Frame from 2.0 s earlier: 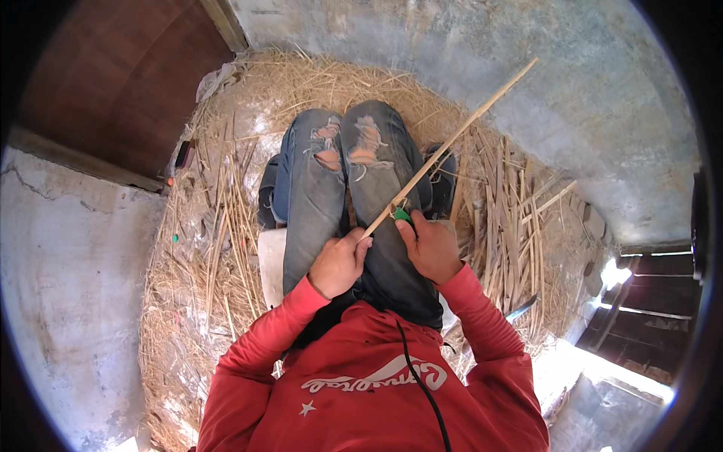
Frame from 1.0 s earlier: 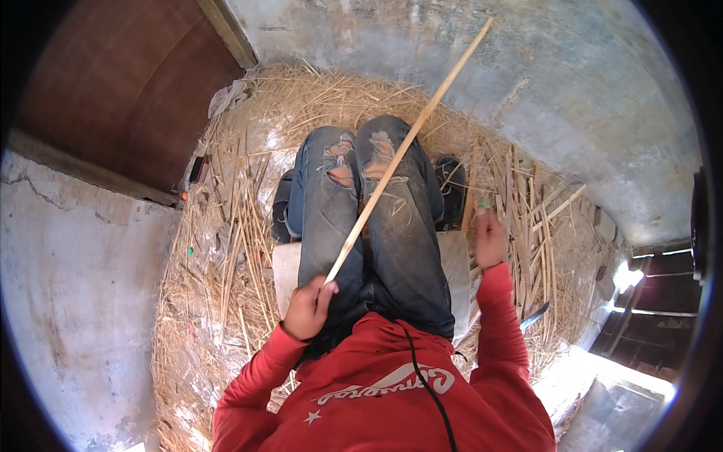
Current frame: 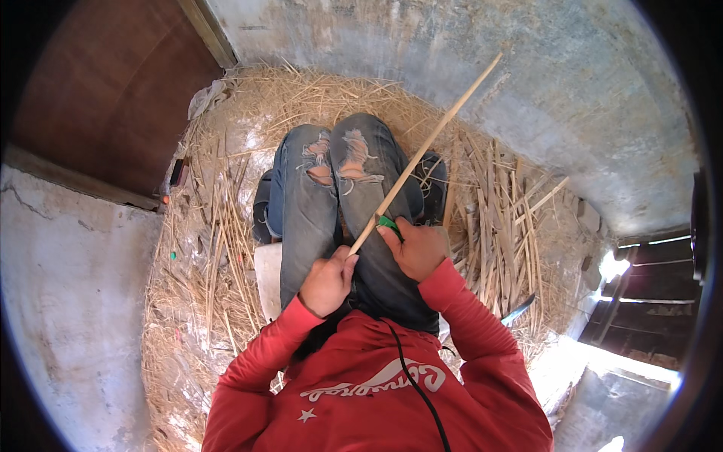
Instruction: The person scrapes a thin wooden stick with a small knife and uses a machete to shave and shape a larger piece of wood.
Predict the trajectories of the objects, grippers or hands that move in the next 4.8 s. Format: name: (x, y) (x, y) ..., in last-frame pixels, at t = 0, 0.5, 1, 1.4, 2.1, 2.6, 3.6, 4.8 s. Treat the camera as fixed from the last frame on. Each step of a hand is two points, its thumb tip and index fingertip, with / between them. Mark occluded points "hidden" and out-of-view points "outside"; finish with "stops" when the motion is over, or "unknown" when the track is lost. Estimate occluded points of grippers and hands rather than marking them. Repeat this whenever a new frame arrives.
thin wooden stick: (416, 160) (394, 212) (431, 163) (404, 184) (428, 166) (434, 144) (403, 187) (403, 193)
small green utility knife: (387, 224) (507, 181) (414, 209) (439, 180) (442, 167) (401, 211) (402, 208) (443, 169)
left hand: (354, 257)/(351, 260) (307, 330)/(304, 332) (357, 271)/(357, 285) (117, 182)/(114, 157) (76, 76)/(104, 55) (365, 230)/(365, 227) (319, 290)/(317, 286) (298, 282)/(298, 278)
right hand: (384, 229)/(400, 232) (505, 179)/(501, 201) (387, 221)/(396, 215) (410, 181)/(414, 184) (412, 171)/(417, 176) (390, 215)/(404, 221) (395, 211)/(413, 221) (420, 173)/(417, 173)

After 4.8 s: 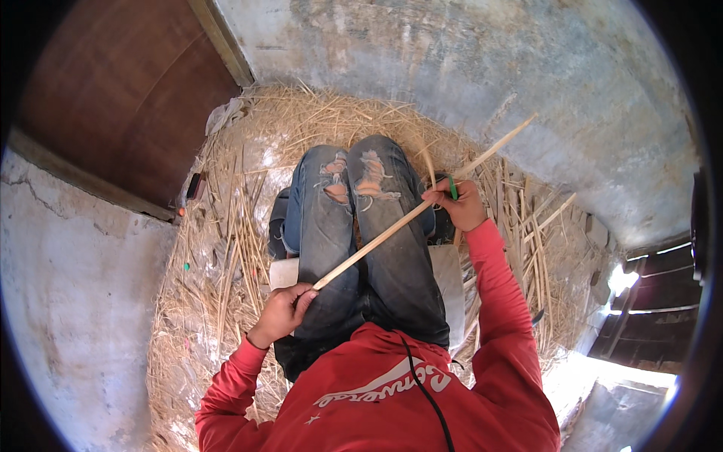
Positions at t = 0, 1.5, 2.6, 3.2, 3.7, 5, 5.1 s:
thin wooden stick: (416, 211) (449, 178) (398, 251) (396, 238) (405, 234) (430, 207) (430, 209)
small green utility knife: (453, 189) (404, 239) hidden (457, 214) (461, 194) (410, 244) (408, 244)
left hand: (314, 294)/(313, 290) (386, 243)/(383, 251) (285, 353)/(281, 354) (314, 300)/(310, 302) (309, 296)/(306, 300) (388, 252)/(382, 250) (387, 252)/(381, 251)
right hand: (432, 193)/(429, 193) (401, 245)/(417, 253) (515, 194)/(515, 204) (439, 213)/(444, 193) (444, 194)/(443, 194) (404, 250)/(419, 258) (402, 250)/(418, 258)

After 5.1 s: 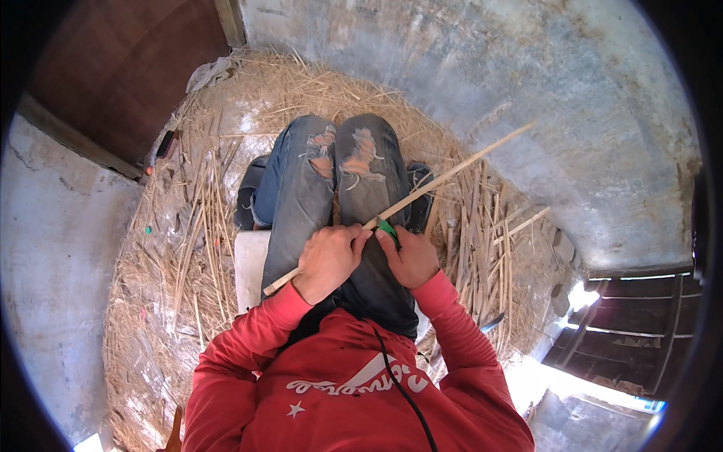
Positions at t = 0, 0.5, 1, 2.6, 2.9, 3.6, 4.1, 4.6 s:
thin wooden stick: (415, 197) (405, 196) (379, 212) (382, 221) (403, 208) (402, 211) (383, 222) (355, 266)
small green utility knife: (386, 229) (388, 226) (422, 198) (505, 185) (398, 226) (383, 237) (371, 246) (491, 207)
left hand: (365, 235)/(358, 232) (358, 241)/(351, 240) (290, 298)/(283, 288) (304, 273)/(295, 268) (341, 253)/(330, 253) (349, 245)/(349, 237) (312, 273)/(321, 252) (238, 325)/(243, 313)
right hand: (381, 235)/(394, 244) (380, 229)/(392, 238) (415, 198)/(423, 203) (489, 177)/(493, 178) (406, 228)/(409, 242) (378, 241)/(388, 249) (360, 254)/(378, 256) (485, 206)/(481, 218)

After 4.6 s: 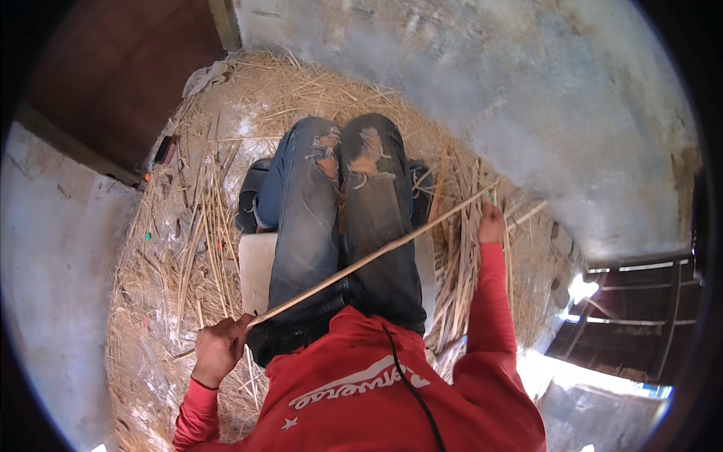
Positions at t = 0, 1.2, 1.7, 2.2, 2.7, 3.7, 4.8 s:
thin wooden stick: (361, 263) (428, 196) (419, 190) (399, 198) (440, 157) (434, 173) (413, 181)
small green utility knife: (489, 201) (398, 235) (387, 233) (491, 199) (409, 201) (392, 227) (430, 224)
left hand: (246, 328)/(251, 315) (371, 244)/(364, 251) (359, 250)/(352, 253) (308, 298)/(312, 305) (357, 249)/(372, 252) (358, 247)/(366, 232) (320, 273)/(327, 257)
right hand: (484, 201)/(480, 213) (395, 241)/(404, 249) (385, 235)/(398, 243) (483, 201)/(478, 210) (385, 209)/(385, 210) (391, 231)/(402, 243) (425, 228)/(422, 233)

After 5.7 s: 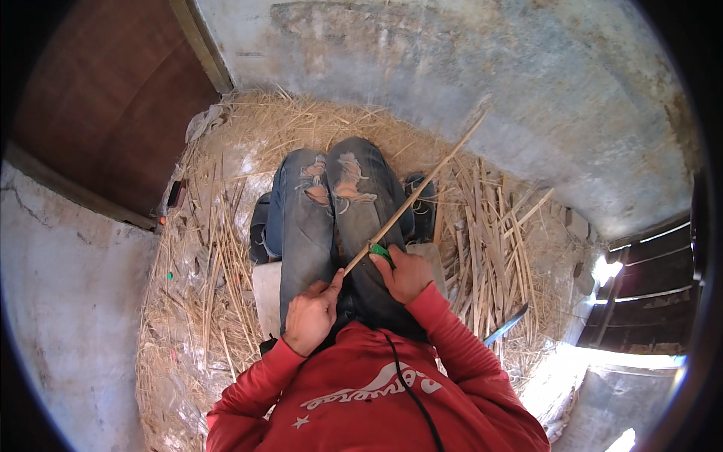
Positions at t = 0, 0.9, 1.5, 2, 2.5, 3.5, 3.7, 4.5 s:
thin wooden stick: (412, 198) (378, 94) (360, 61) (301, 59) (310, 75) (254, 110) (251, 110) (287, 120)
small green utility knife: (380, 252) (425, 144) (385, 45) (418, 15) (316, 151) (276, 180) (271, 183) (293, 178)
left hand: (332, 295)/(343, 271) (320, 244)/(319, 224) (292, 214)/(297, 196) (272, 182)/(290, 178) (287, 189)/(298, 184) (257, 232)/(273, 219) (250, 238)/(270, 227) (282, 237)/(292, 222)
right hand: (374, 257)/(391, 260) (395, 153)/(398, 121) (368, 53)/(375, 47) (394, 10)/(396, 19) (312, 159)/(328, 153) (268, 195)/(285, 171) (266, 180)/(282, 177) (286, 182)/(279, 172)

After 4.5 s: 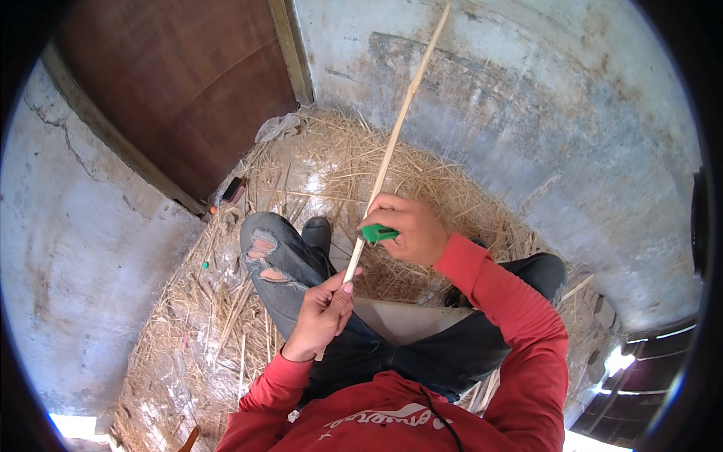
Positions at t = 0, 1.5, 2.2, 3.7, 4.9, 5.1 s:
thin wooden stick: (382, 173) (372, 154) (399, 131) (413, 153) (412, 108) (403, 102)
small green utility knife: (377, 234) (549, 322) hidden hidden hidden hidden
machete: (503, 398) (503, 398) (503, 398) (524, 396) (468, 162) (530, 131)
left hand: (351, 286)/(361, 271) (346, 112)/(347, 111) (329, 16)/(378, 35) (330, 11)/(374, 26) outside/(398, 13) outside/(386, 15)
right hand: (369, 236)/(365, 225) (538, 320)/(535, 320) (492, 359)/(507, 363) (497, 401)/(498, 415) (457, 264)/(471, 226) (515, 241)/(539, 204)

